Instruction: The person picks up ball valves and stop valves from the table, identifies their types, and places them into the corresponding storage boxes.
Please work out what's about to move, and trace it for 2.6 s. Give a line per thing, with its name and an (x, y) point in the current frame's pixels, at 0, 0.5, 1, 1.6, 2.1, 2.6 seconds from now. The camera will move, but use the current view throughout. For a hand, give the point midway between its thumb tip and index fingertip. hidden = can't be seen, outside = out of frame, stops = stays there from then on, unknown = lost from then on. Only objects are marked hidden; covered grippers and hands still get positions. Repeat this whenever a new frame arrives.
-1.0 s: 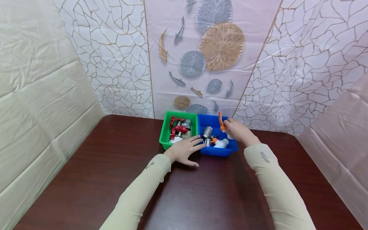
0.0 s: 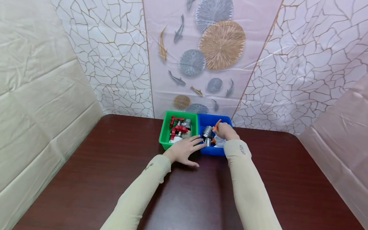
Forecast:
right hand: (218, 130) (220, 130) (219, 129) (219, 128) (219, 127) (222, 123)

